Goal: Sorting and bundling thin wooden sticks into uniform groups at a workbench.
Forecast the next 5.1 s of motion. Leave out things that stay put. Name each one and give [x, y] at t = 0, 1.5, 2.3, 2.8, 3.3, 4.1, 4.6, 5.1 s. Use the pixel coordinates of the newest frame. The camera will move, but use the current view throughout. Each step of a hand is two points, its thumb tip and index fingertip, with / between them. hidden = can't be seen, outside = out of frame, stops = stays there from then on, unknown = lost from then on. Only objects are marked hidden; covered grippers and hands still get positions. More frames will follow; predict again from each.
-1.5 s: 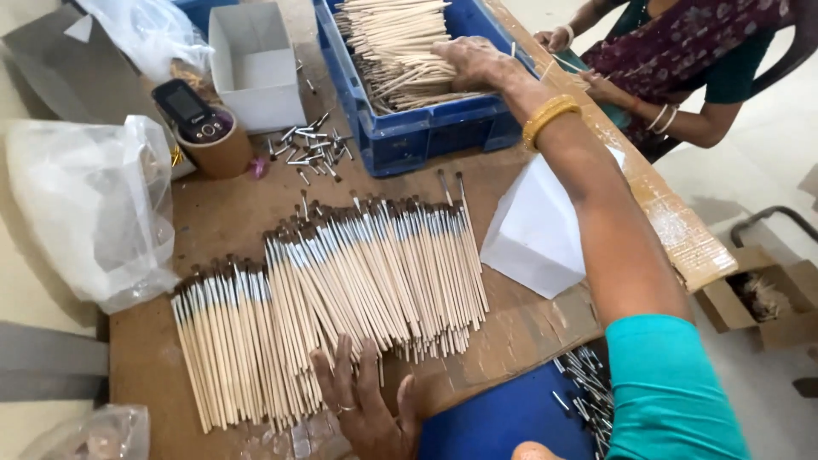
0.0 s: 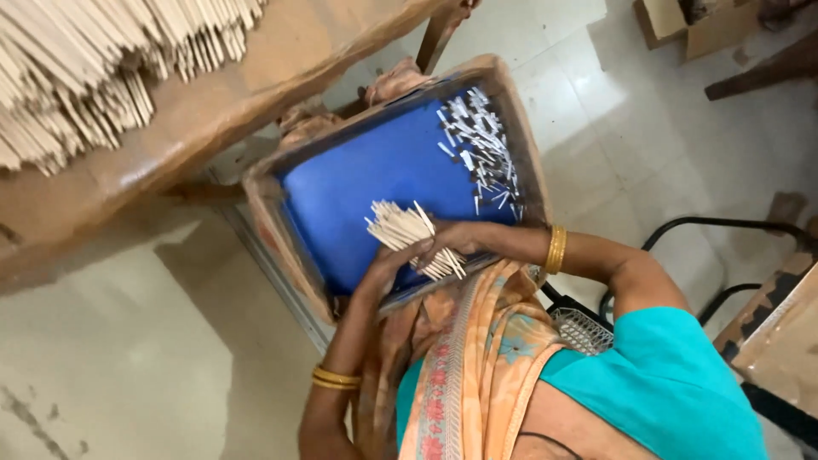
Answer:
bundle of thin wooden sticks: [413, 239] [388, 235] [384, 233] [386, 233] [385, 231] [390, 230] [385, 234] [383, 232]
bundle of thin wooden sticks: hidden [418, 221] [438, 238] [431, 193] [440, 255] [440, 210] [451, 253] [449, 253]
left hand: [423, 243]/[421, 222] [412, 242]/[405, 224] [409, 242]/[403, 226] [409, 240]/[402, 221] [407, 239]/[401, 222] [415, 236]/[407, 218] [408, 234]/[404, 218] [407, 234]/[401, 221]
right hand: [422, 254]/[403, 244] [421, 216]/[415, 212] [432, 224]/[428, 224] [427, 213]/[424, 211] [430, 250]/[415, 246] [431, 198]/[430, 209] [432, 249]/[423, 242] [431, 249]/[411, 247]

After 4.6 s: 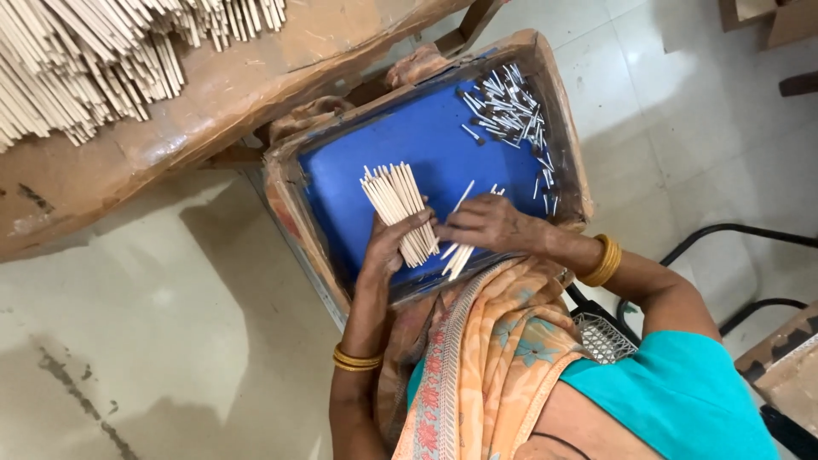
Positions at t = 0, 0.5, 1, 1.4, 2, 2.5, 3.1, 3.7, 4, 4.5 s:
bundle of thin wooden sticks: [401, 211] [399, 208] [409, 211] [407, 212] [405, 212] [401, 212] [400, 214] [407, 227] [405, 225] [400, 225]
bundle of thin wooden sticks: [468, 236] [466, 236] [454, 193] [455, 191] [463, 183] [459, 235] [462, 183] [471, 195] [456, 202] [456, 243]
right hand: [449, 231]/[440, 223] [449, 231]/[428, 227] [430, 206]/[430, 196] [444, 185]/[441, 189] [450, 179]/[447, 185] [449, 230]/[428, 227] [448, 189]/[447, 182] [459, 198]/[458, 200] [444, 224]/[444, 215] [451, 236]/[426, 233]

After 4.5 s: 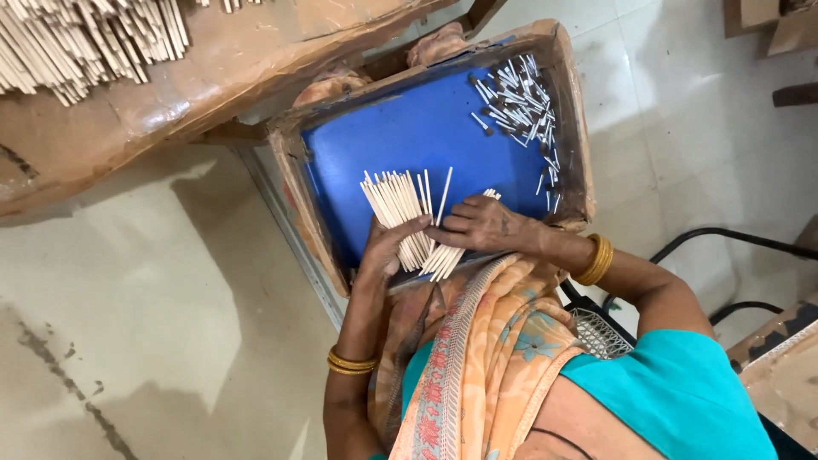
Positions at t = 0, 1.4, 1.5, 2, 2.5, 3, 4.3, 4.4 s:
bundle of thin wooden sticks: [458, 239] [459, 189] [470, 182] [462, 190] [457, 237] [464, 189] [457, 235] [458, 235]
right hand: [452, 232]/[428, 227] [443, 196]/[442, 197] [453, 187]/[450, 190] [441, 206]/[437, 194] [455, 234]/[432, 229] [445, 197]/[443, 197] [456, 240]/[427, 234] [456, 240]/[429, 233]

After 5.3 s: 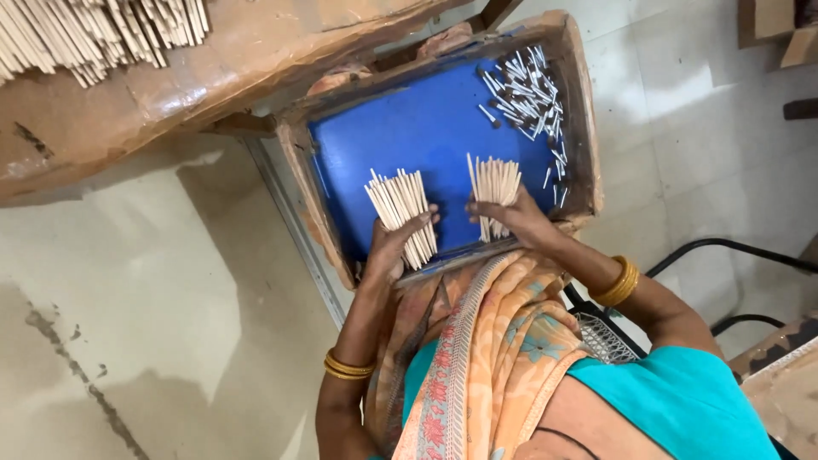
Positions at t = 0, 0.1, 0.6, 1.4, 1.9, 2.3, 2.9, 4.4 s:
bundle of thin wooden sticks: [404, 216] [407, 216] [407, 206] [413, 214] [417, 210] [417, 213] [420, 215] [421, 219]
bundle of thin wooden sticks: [493, 195] [491, 197] [461, 230] [465, 215] [467, 184] [470, 178] [470, 189] [467, 194]
left hand: [425, 217]/[424, 204] [428, 215]/[426, 203] [432, 211]/[431, 198] [433, 215]/[426, 200] [446, 210]/[438, 196] [441, 212]/[434, 196] [447, 215]/[440, 201] [444, 230]/[439, 195]
right hand: [474, 203]/[473, 194] [470, 206]/[470, 200] [457, 225]/[436, 210] [451, 224]/[442, 210] [447, 193]/[452, 193] [453, 180]/[457, 167] [450, 202]/[450, 191] [445, 212]/[444, 200]

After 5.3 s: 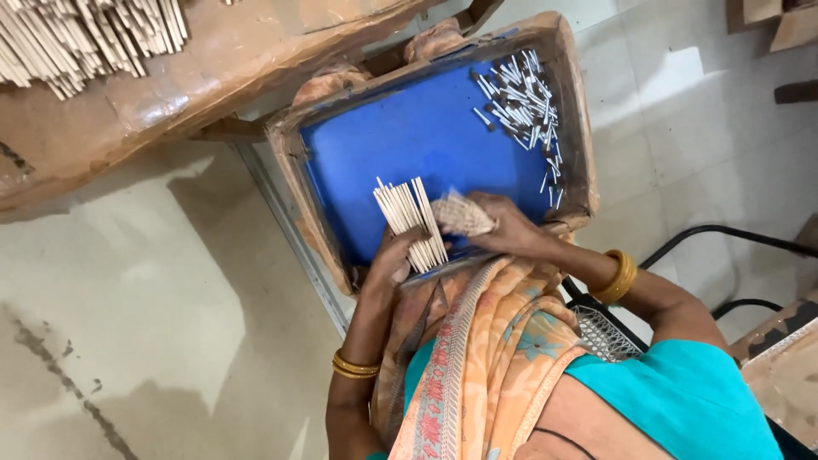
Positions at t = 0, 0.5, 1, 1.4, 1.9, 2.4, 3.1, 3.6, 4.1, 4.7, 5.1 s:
bundle of thin wooden sticks: [412, 222] [397, 218] [404, 208] [401, 211] [403, 207] [397, 197] [418, 208] [410, 205] [401, 210] [403, 209] [411, 207]
bundle of thin wooden sticks: [463, 216] [458, 227] [460, 228] [461, 225] [459, 221] [466, 218] [465, 178] [463, 226] [463, 228] [487, 195] [465, 181]
left hand: [426, 230]/[431, 200] [421, 228]/[423, 195] [425, 222]/[431, 191] [422, 223]/[434, 192] [424, 225]/[428, 190] [425, 209]/[429, 178] [442, 217]/[437, 187] [433, 228]/[445, 187] [423, 225]/[428, 204] [428, 221]/[437, 182] [433, 227]/[435, 185]
right hand: [461, 240]/[449, 208] [456, 225]/[435, 221] [456, 229]/[446, 226] [452, 223]/[433, 222] [459, 223]/[437, 222] [450, 217]/[450, 194] [450, 196]/[446, 179] [464, 230]/[444, 220] [466, 230]/[450, 226] [470, 215]/[470, 189] [448, 201]/[440, 174]

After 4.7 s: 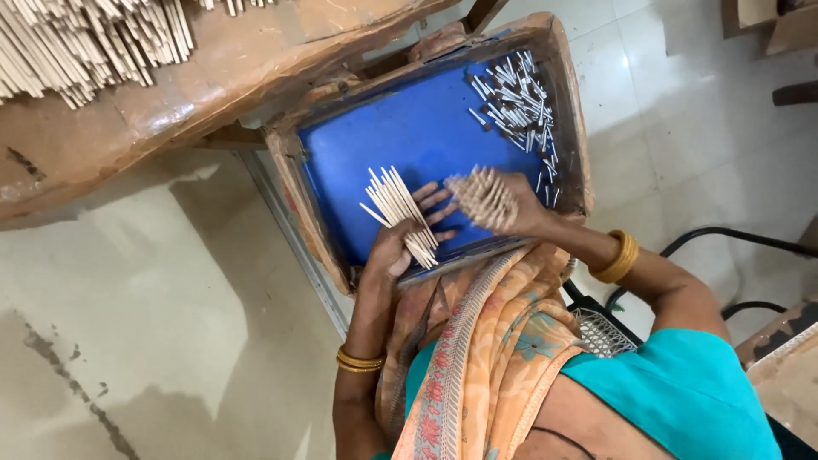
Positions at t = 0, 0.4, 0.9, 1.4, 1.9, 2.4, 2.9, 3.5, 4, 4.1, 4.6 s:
bundle of thin wooden sticks: [483, 199] [461, 186] [436, 196] [436, 196] [482, 190] [458, 232] [476, 178] [460, 172] [482, 186] [476, 194] [445, 242]
left hand: [425, 225]/[434, 187] [431, 231]/[433, 190] [429, 228]/[429, 205] [427, 227]/[426, 207] [420, 205]/[417, 178] [429, 229]/[435, 189] [432, 226]/[436, 181] [421, 217]/[420, 191] [413, 208]/[418, 186] [416, 214]/[420, 187] [422, 228]/[433, 191]
right hand: [467, 219]/[466, 194] [445, 206]/[436, 180] [425, 212]/[423, 186] [426, 216]/[433, 171] [472, 209]/[473, 180] [457, 241]/[447, 209] [457, 200]/[456, 175] [442, 197]/[445, 170] [466, 215]/[471, 188] [466, 220]/[466, 196] [448, 244]/[423, 229]

